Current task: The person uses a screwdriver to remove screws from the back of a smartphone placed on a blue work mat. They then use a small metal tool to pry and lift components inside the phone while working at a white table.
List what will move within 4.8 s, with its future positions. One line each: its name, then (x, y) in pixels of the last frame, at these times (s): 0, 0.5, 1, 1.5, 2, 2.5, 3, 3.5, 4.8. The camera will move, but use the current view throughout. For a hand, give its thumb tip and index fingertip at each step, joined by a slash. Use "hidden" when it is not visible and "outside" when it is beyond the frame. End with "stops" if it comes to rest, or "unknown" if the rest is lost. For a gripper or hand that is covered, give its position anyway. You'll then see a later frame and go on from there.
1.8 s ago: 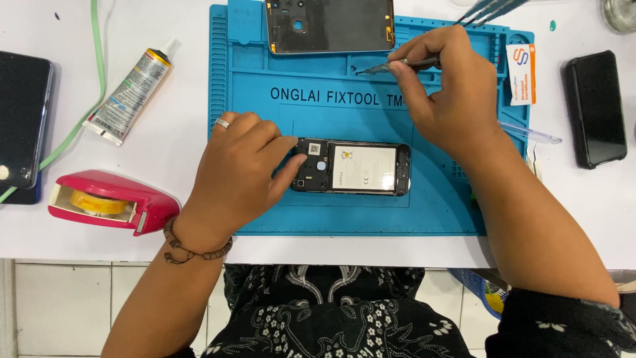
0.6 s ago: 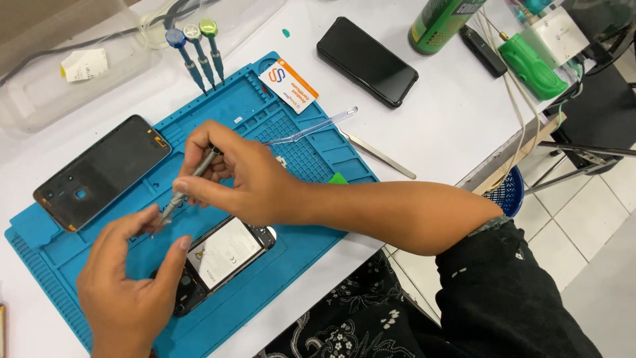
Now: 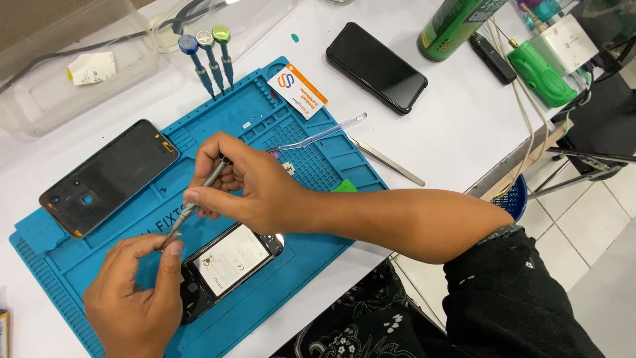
silver precision screwdriver: (197, 199) (198, 198) (199, 195) (202, 188) (198, 202) (198, 202) (199, 195) (196, 199) (195, 225)
left hand: (175, 241)/(170, 239) (169, 242)/(165, 240) (171, 240)/(161, 243) (166, 244)/(156, 252) (154, 253)/(140, 228) (167, 255)/(170, 245) (170, 257)/(164, 235) (157, 256)/(166, 252) (147, 329)/(120, 313)
right hand: (189, 196)/(199, 179) (190, 196)/(201, 178) (194, 191)/(203, 175) (195, 183)/(206, 166) (195, 193)/(207, 174) (194, 197)/(204, 178) (194, 187)/(208, 173) (195, 188)/(207, 175) (182, 219)/(186, 208)

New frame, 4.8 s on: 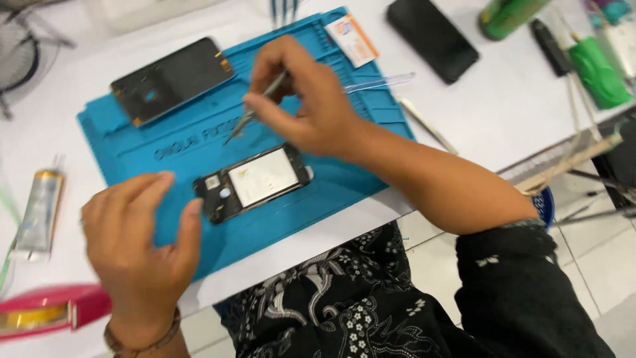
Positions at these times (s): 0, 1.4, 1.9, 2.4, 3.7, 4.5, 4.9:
silver precision screwdriver: (258, 105) (192, 157) (184, 167) hidden hidden hidden hidden
left hand: (193, 199)/(172, 180) (247, 234)/(194, 193) (237, 227)/(194, 194) (232, 218)/(194, 191) (236, 221)/(202, 198) (236, 221)/(202, 198) (237, 222)/(198, 191)
right hand: (247, 98)/(256, 84) (182, 164)/(171, 148) (172, 170)/(169, 155) (161, 174)/(173, 152) (180, 174)/(159, 170) (171, 179)/(156, 172) (171, 184)/(151, 178)

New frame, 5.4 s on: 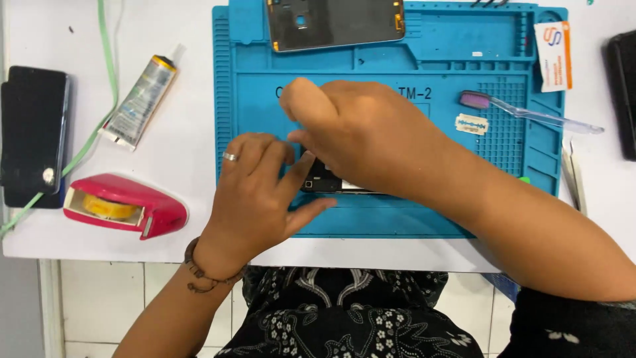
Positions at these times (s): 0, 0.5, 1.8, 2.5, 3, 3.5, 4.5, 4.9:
right hand: (306, 128)/(315, 125) (298, 135)/(321, 139) (324, 131)/(313, 118) (316, 128)/(324, 144) (322, 124)/(324, 133) (310, 120)/(324, 133) (300, 121)/(325, 133) (312, 118)/(329, 133)

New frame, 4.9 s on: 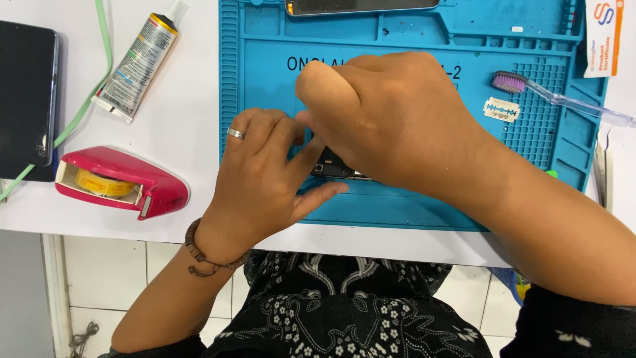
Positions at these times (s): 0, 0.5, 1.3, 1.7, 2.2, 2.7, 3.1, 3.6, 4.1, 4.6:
silver precision screwdriver: hidden hidden hidden hidden hidden (332, 129) (329, 129) (331, 120) (332, 112) (330, 107)
right hand: (330, 94)/(350, 113) (305, 107)/(347, 113) (339, 94)/(356, 115) (310, 96)/(351, 112) (316, 98)/(347, 117) (312, 110)/(347, 110) (295, 117)/(349, 115) (326, 115)/(341, 104) (306, 106)/(341, 100) (338, 109)/(337, 98)

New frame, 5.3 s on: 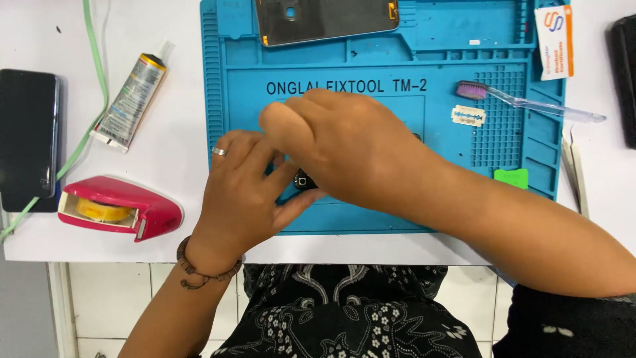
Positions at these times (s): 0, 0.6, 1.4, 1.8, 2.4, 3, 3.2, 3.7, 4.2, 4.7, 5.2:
silver precision screwdriver: (341, 88) (393, 38) (377, 79) (383, 74) (454, 68) (440, 75) (440, 76) (444, 67) (451, 73) (441, 94) (451, 95)
left hand: (327, 185)/(302, 153) (321, 188)/(302, 153) (261, 134)/(261, 144) (263, 130)/(267, 129) (377, 103)/(369, 57) (357, 106)/(356, 100) (358, 106)/(356, 97) (342, 92)/(348, 99) (323, 105)/(325, 109) (310, 100)/(311, 103) (345, 116)/(344, 111)
right hand: (311, 136)/(301, 144) (348, 52)/(376, 20) (366, 84)/(399, 69) (375, 77)/(408, 58) (460, 60)/(502, 41) (436, 75)/(474, 47) (442, 72)/(479, 49) (445, 63)/(489, 42) (447, 82)/(474, 62) (438, 110)/(461, 106) (446, 98)/(466, 78)

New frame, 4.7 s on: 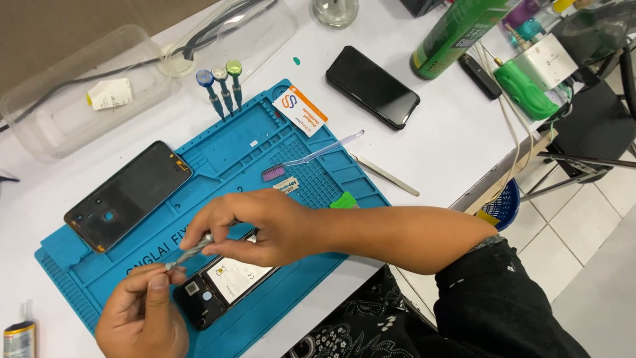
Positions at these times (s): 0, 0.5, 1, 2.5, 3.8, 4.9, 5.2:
silver precision screwdriver: (202, 245) (208, 240) (212, 247) (173, 310) (142, 349) (193, 181) (194, 185)
left hand: (157, 272)/(162, 270) (180, 273)/(179, 268) (193, 346)/(166, 332) (184, 350)/(169, 344) (182, 353)/(169, 339) (189, 343)/(172, 335) (187, 342)/(169, 335)
right hand: (210, 252)/(220, 241) (204, 247)/(212, 223) (203, 246)/(210, 231) (165, 318)/(162, 305) outside/(133, 340) (189, 179)/(195, 175) (188, 183)/(194, 178)

